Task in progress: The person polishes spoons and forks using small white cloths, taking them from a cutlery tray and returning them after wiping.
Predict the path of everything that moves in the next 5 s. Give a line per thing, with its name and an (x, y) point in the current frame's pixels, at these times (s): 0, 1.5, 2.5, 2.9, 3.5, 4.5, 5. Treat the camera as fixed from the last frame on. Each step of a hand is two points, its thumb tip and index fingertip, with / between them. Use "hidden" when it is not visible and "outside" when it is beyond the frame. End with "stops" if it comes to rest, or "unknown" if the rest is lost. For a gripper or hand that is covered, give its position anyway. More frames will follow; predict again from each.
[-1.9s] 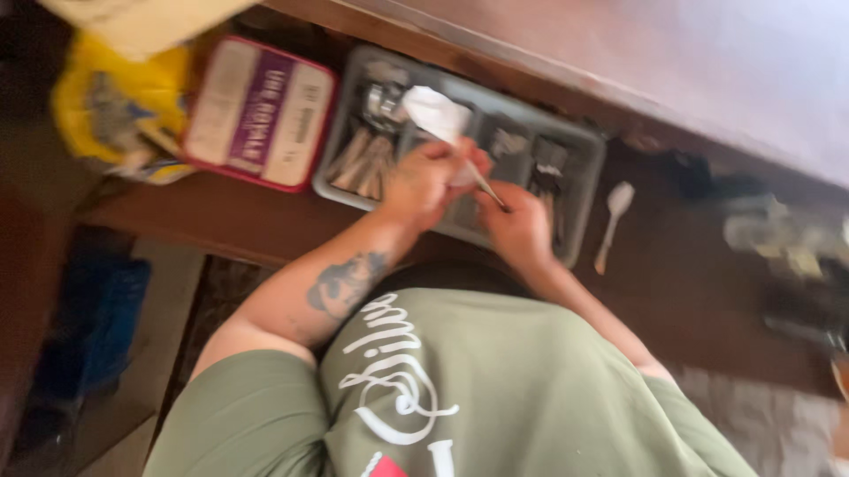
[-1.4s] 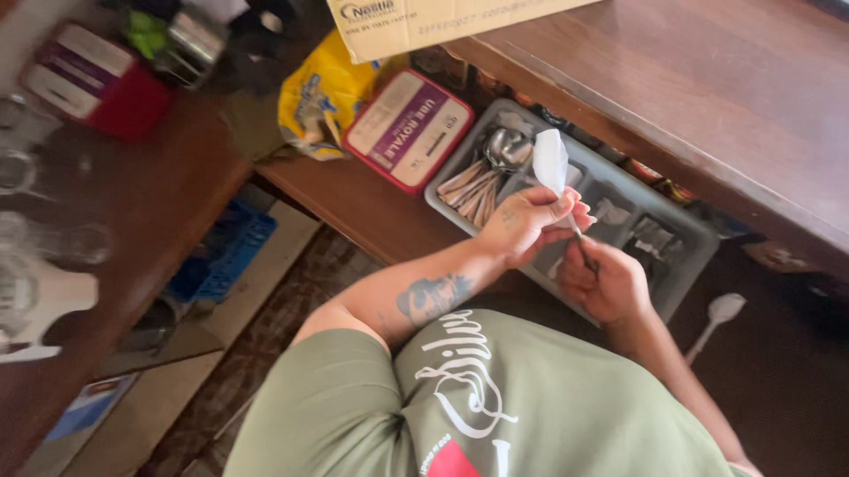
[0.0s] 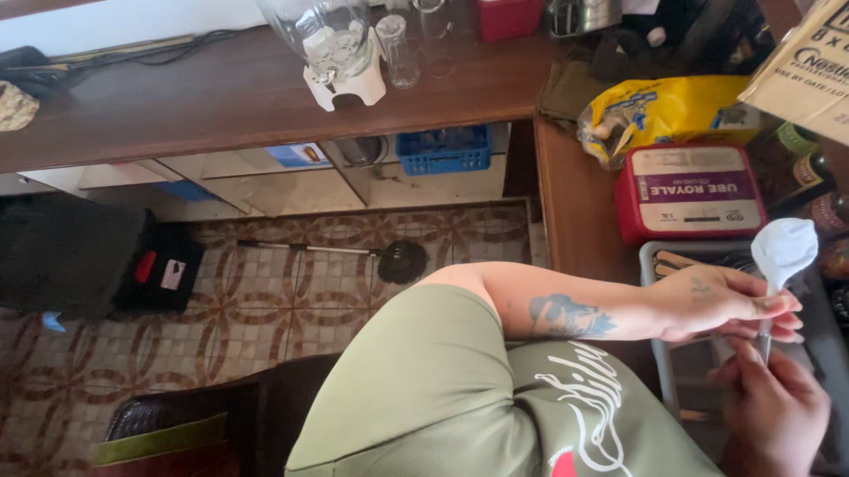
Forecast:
spoon wrapped in white napkin: (775, 285) outside outside outside outside outside outside
left hand: (776, 302)/(786, 316) outside outside outside outside outside outside
right hand: (733, 362)/(723, 357) (837, 446)/(828, 436) outside outside outside outside outside

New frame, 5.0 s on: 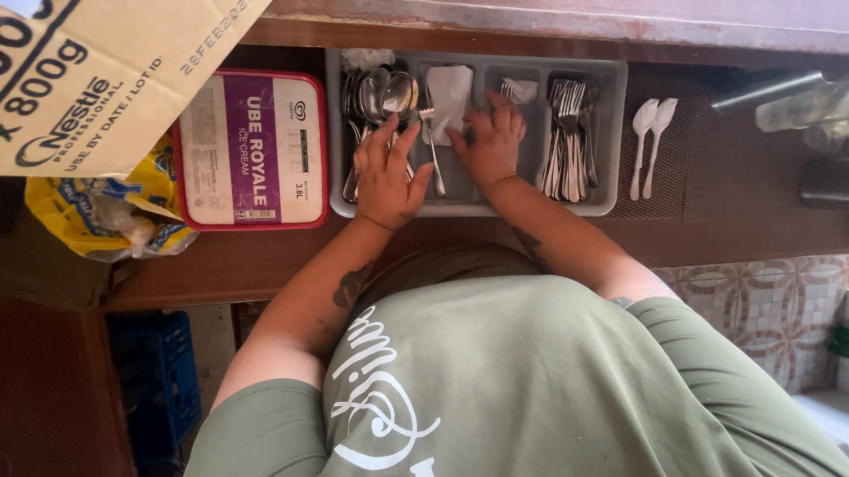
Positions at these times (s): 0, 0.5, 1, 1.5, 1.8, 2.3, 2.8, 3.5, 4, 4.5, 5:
left hand: (430, 167)/(413, 126) (445, 155)/(445, 119) (430, 133)/(428, 122) (430, 132)/(429, 125) (430, 130)/(429, 121) (425, 130)/(430, 120) (441, 135)/(439, 129) (444, 136)/(439, 132) (445, 138)/(438, 136) (441, 136)/(438, 135) (444, 132)/(439, 127)

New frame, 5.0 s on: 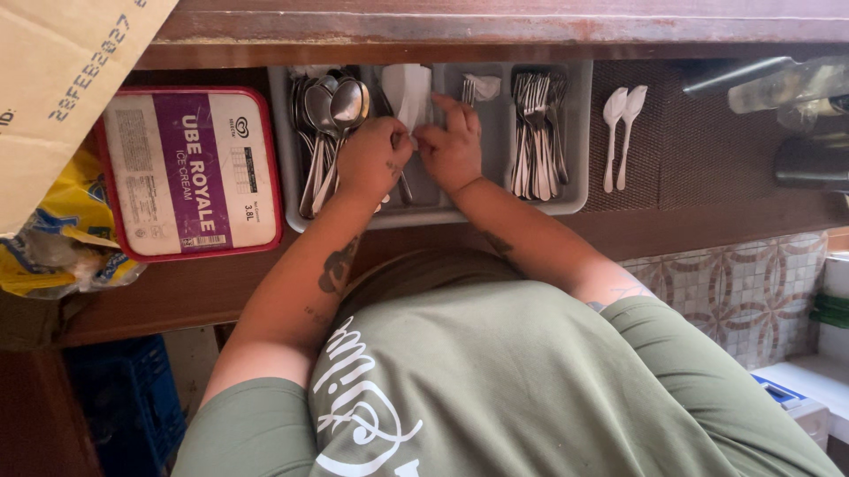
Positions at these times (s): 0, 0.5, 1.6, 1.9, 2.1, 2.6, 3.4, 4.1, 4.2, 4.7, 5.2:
bunch of white paper napkins: (407, 97) (406, 99) (332, 169) (324, 193) (327, 196) (334, 190) (341, 182) (383, 185) (383, 183) (376, 186) (371, 181)
left hand: (407, 137)/(401, 132) (406, 143)/(400, 135) (319, 181)/(306, 155) (316, 208)/(296, 181) (322, 211)/(306, 187) (304, 201)/(304, 180) (306, 198)/(304, 171) (354, 209)/(353, 172) (356, 211)/(354, 169) (364, 195)/(379, 179) (337, 178)/(360, 174)
right hand: (425, 140)/(419, 133) (430, 136)/(430, 103) (342, 165)/(339, 135) (321, 189)/(312, 167) (322, 192)/(316, 168) (332, 187)/(328, 161) (341, 177)/(334, 157) (394, 172)/(392, 155) (394, 173)/(391, 154) (388, 183)/(391, 164) (396, 174)/(398, 162)

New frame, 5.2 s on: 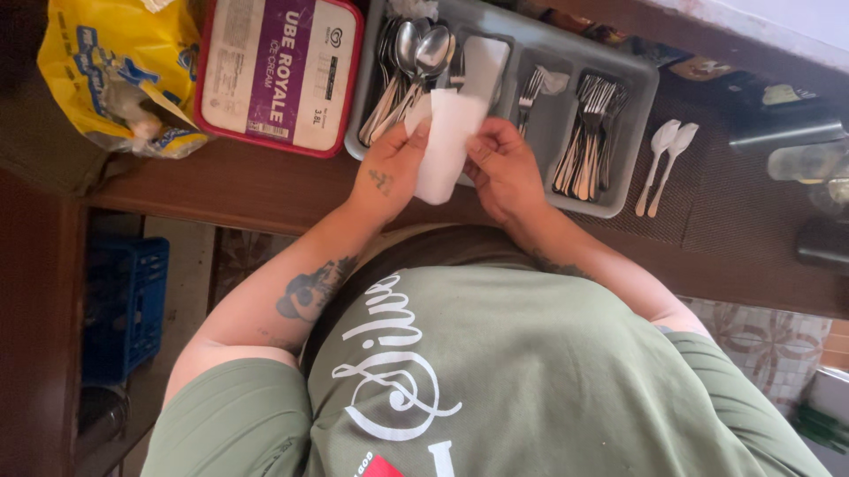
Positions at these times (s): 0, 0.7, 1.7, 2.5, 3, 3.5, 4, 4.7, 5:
bunch of white paper napkins: (448, 142) (467, 86) (411, 118) (423, 90) (424, 88) (427, 87) (428, 85) (419, 77) (422, 74)
left hand: (425, 127)/(444, 131) (299, 25)/outside (354, 49)/outside (383, 67)/(414, 39) (408, 100)/(424, 57) (416, 100)/(427, 61) (417, 97)/(425, 57) (405, 86)/(413, 53) (396, 81)/(402, 45)
right hand: (474, 141)/(478, 131) (479, 80)/(471, 69) (435, 113)/(414, 87) (444, 77)/(440, 57) (447, 76)/(442, 60) (446, 80)/(442, 60) (442, 84)/(442, 64) (451, 78)/(458, 75) (474, 71)/(474, 70)

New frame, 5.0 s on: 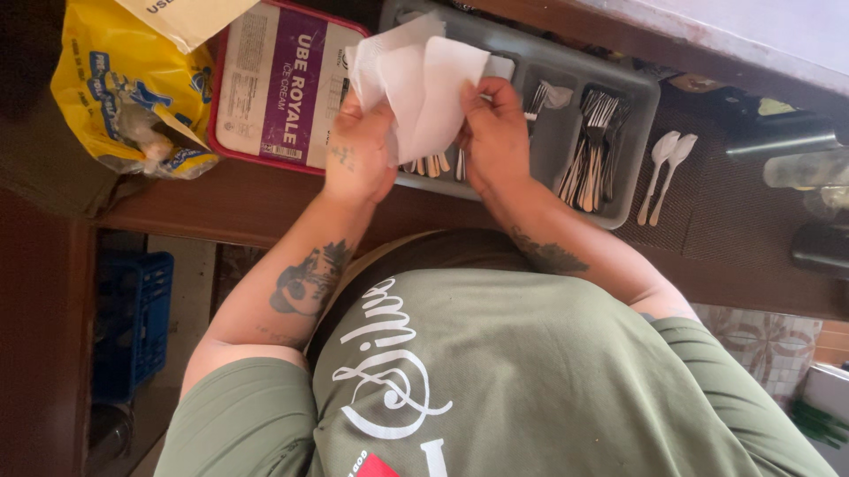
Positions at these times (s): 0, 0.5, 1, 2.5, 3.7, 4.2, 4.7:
bunch of white paper napkins: (419, 90) (444, 99) (414, 98) (426, 104) (427, 107) (426, 95) (385, 100)
left hand: (395, 97)/(399, 63) (305, 68)/(279, 6) (386, 86)/(366, 25) (413, 125)/(418, 63) (416, 121)/(421, 78) (419, 108)/(411, 73) (342, 99)/(336, 55)
right hand: (470, 87)/(470, 86) (469, 99)/(463, 88) (448, 105)/(434, 94) (450, 110)/(450, 90) (448, 114)/(449, 93) (442, 114)/(452, 91) (456, 75)/(456, 73)

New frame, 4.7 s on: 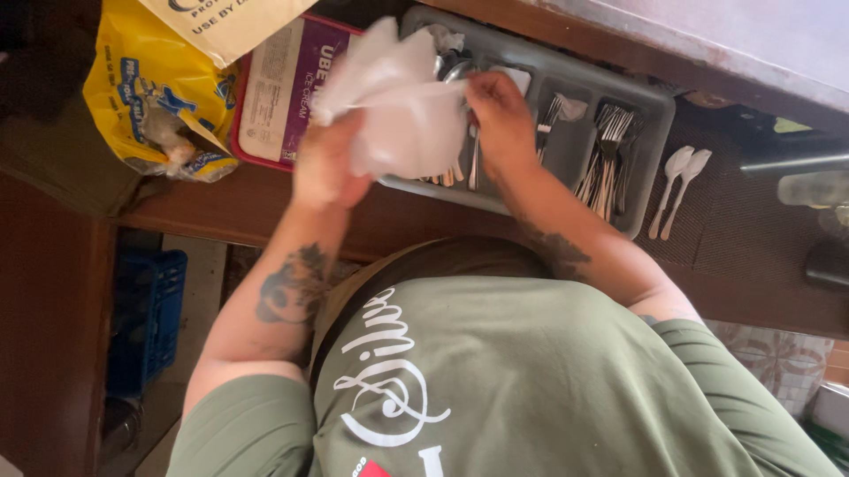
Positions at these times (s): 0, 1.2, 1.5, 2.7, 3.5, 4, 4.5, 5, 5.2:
bunch of white paper napkins: (398, 111) (423, 119) (438, 110) (433, 111) (453, 128) (481, 149) (463, 150) (479, 150) (475, 150)
metal fork: hidden hidden (612, 160) (533, 155) (476, 176) (475, 191) (469, 196) stops
left hand: (357, 112)/(351, 68) (398, 117)/(404, 90) (421, 108)/(426, 80) (420, 113)/(428, 84) (419, 106)/(446, 109) (480, 151)/(491, 88) (467, 153)/(482, 83) stops
right hand: (469, 87)/(469, 85) (597, 157)/(651, 129) (589, 181)/(625, 161) (537, 166)/(547, 135) (481, 186)/(468, 159) (499, 160)/(529, 127) (478, 173)/(476, 144) (504, 173)/(482, 127) (481, 177)/(472, 146)

